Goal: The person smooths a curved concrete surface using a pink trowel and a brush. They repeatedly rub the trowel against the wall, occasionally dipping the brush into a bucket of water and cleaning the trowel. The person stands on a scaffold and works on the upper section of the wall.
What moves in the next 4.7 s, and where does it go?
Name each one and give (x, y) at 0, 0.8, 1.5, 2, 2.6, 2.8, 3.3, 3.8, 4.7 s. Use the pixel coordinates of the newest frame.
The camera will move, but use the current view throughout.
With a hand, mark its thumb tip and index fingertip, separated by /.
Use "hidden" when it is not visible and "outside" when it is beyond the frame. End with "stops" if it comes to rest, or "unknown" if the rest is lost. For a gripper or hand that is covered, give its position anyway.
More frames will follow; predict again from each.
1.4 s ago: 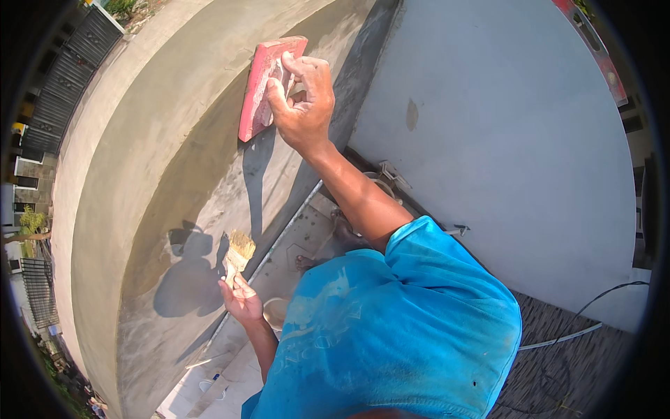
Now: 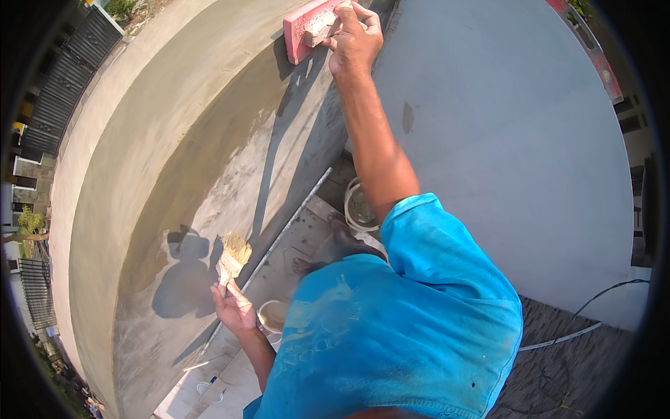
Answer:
pink trowel: (314, 25) (221, 151) (374, 37) (238, 207) (304, 39) (253, 117) (256, 96) (334, 37) (368, 25)
wooden-handled paint brush: (231, 260) (232, 258) (233, 270) (231, 267) (234, 269) (236, 269) (233, 274) (231, 279) (248, 247)
left hand: (210, 289)/(216, 283) (211, 286)/(216, 277) (214, 298)/(220, 289) (211, 291)/(215, 284) (214, 299)/(218, 291) (215, 297)/(221, 290) (215, 298)/(221, 289) (215, 303)/(219, 296) (226, 270)/(230, 262)
right hand: (338, 8)/(350, 5) (226, 162)/(229, 144) (375, 16)/(369, 11) (233, 180)/(222, 169) (328, 19)/(333, 9) (260, 109)/(267, 92) (267, 86)/(277, 69) (348, 28)/(357, 15) outside

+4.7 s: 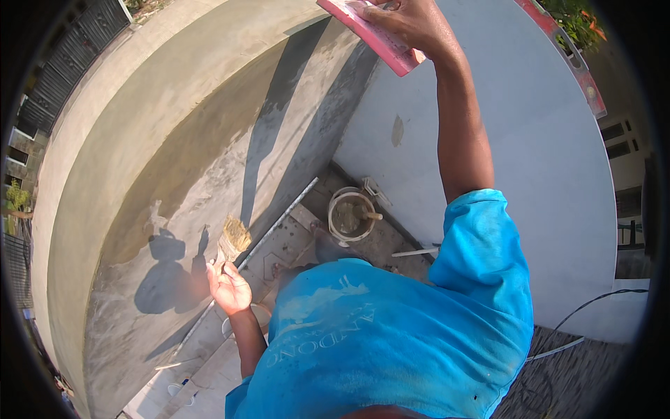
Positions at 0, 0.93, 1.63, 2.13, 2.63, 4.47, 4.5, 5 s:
pink trowel: (373, 32) (336, 22) outside (303, 63) (251, 93) outside outside (221, 86)
wooden-handled paint brush: (230, 244) (220, 259) (217, 277) (218, 267) (205, 286) (242, 281) (241, 277) (264, 193)
left hand: (206, 266)/(211, 258) (205, 283)/(206, 274) (205, 303)/(208, 293) (200, 293)/(203, 282) (185, 309)/(186, 303) (235, 319)/(235, 311) (233, 317)/(233, 309) (234, 248)/(236, 237)
right hand: (366, 7)/outside (333, 1)/outside outside (318, 51)/(334, 50) (265, 81)/(286, 72) outside outside (221, 75)/(191, 46)

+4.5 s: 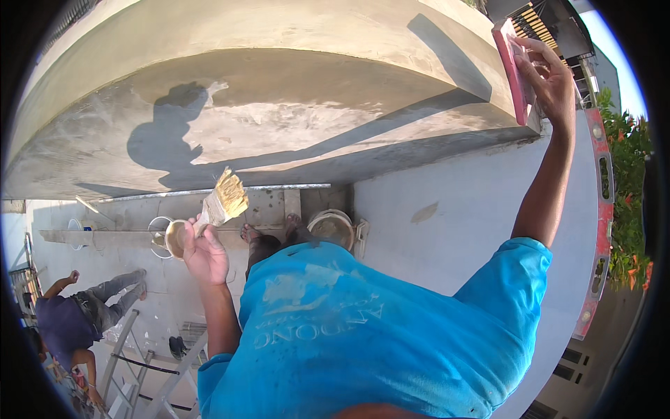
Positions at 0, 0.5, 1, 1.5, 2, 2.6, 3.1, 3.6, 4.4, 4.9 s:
pink trowel: (513, 71) (411, 70) (293, 45) (211, 39) (399, 0) (312, 174) (222, 73) (199, 103) (187, 113) (239, 76)
wooden-handled paint brush: (221, 202) (311, 161) (248, 182) (209, 200) (205, 207) (224, 193) (165, 191) (145, 188) (145, 181) (141, 186)
left hand: (184, 226)/(190, 220) (245, 177)/(256, 171) (205, 204)/(213, 199) (180, 235)/(184, 228) (176, 240)/(181, 232) (173, 215)/(181, 208) (127, 193)/(134, 190) (113, 185)/(121, 184) (117, 179)/(122, 178) (116, 179)/(122, 179)
right hand: (518, 54)/(515, 42) (422, 64)/(428, 22) (259, 30)/(247, 16) outside outside (329, 190)/(339, 134) (227, 79)/(256, 55) (207, 112)/(222, 98) (182, 134)/(172, 115) (242, 79)/(267, 60)

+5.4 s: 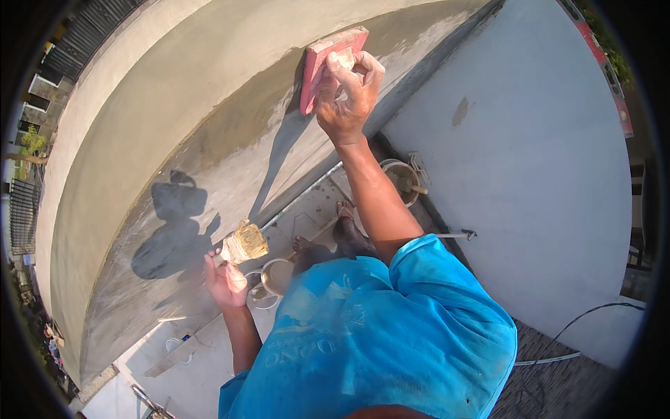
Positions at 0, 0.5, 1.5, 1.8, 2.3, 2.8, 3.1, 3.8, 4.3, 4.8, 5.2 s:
pink trowel: (329, 66) (363, 115) (300, 151) (345, 172) (319, 204) (299, 233) (294, 252) (289, 262) (284, 260) stops
wooden-handled paint brush: (239, 246) (274, 202) (250, 221) (265, 204) (271, 282) (286, 283) (282, 278) (282, 286) (282, 284) (278, 281) (288, 284)
left hand: (204, 259)/(212, 253) (230, 218)/(237, 211) (218, 240)/(224, 233) (221, 227)/(227, 220) (270, 299)/(270, 296) (288, 287)/(289, 288) (280, 275)/(280, 277) (286, 286)/(284, 286) (283, 283)/(283, 284) (281, 281)/(280, 282) (287, 282)/(287, 283)
right hand: (323, 74)/(326, 60) (373, 108)/(385, 84) (308, 142)/(319, 131) (367, 158)/(345, 148) (316, 190)/(308, 200) (295, 228)/(298, 232) (289, 246)/(291, 250) (284, 264)/(287, 261) (279, 260)/(283, 260) stops

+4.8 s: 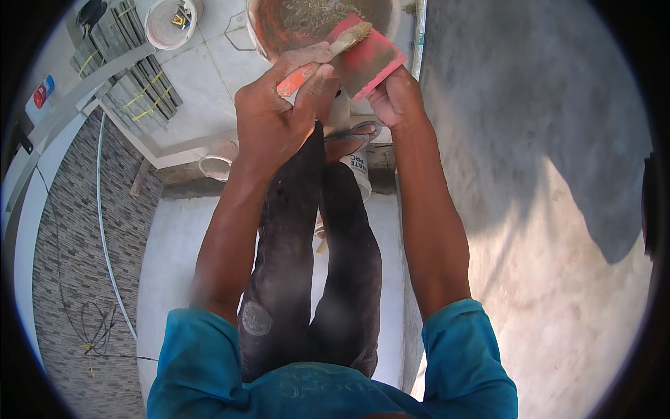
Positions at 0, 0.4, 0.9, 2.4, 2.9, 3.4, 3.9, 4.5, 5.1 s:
pink trowel: (365, 57) (371, 58) (371, 51) (408, 58) (402, 44) (389, 52) (359, 75) (388, 65) (465, 161)
wooden-handled paint brush: (331, 51) (286, 14) (331, 50) (317, 24) (315, 61) (304, 53) (292, 45) (309, 88) (319, 345)
left hand: (328, 68)/(326, 52) (296, 18)/(293, 12) (332, 67)/(326, 52) (313, 35)/(316, 24) (314, 81)/(313, 64) (301, 5)/(302, 2) (296, 69)/(290, 50) (308, 119)/(301, 95) (265, 375)/(236, 341)
right hand: (383, 58)/(369, 51) (391, 58)/(373, 52) (394, 53)/(376, 47) (400, 67)/(418, 42) (393, 52)/(413, 33) (395, 62)/(391, 43) (375, 74)/(360, 52) (405, 66)/(393, 41) (471, 162)/(486, 163)

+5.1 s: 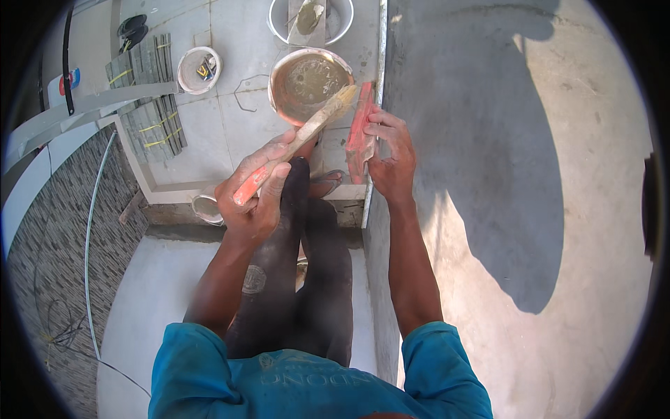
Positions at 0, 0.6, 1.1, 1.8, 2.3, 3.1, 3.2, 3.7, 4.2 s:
pink trowel: (362, 132) (434, 343) outside outside outside outside outside outside outside
wooden-handled paint brush: (307, 133) (409, 344) (433, 368) (455, 327) (479, 284) (496, 252) (486, 246) (505, 224) (501, 213)
left hand: (281, 169)/(280, 145) (376, 363)/(384, 330) (430, 390)/(439, 383) (502, 328)/(495, 313) (546, 284)/(529, 261) (570, 247)/(548, 216) (565, 237)/(543, 206) (582, 214)/(553, 171) (587, 188)/(553, 150)
right hand: (369, 137)/(368, 127) (415, 342)/(448, 345) outside outside outside outside outside outside outside

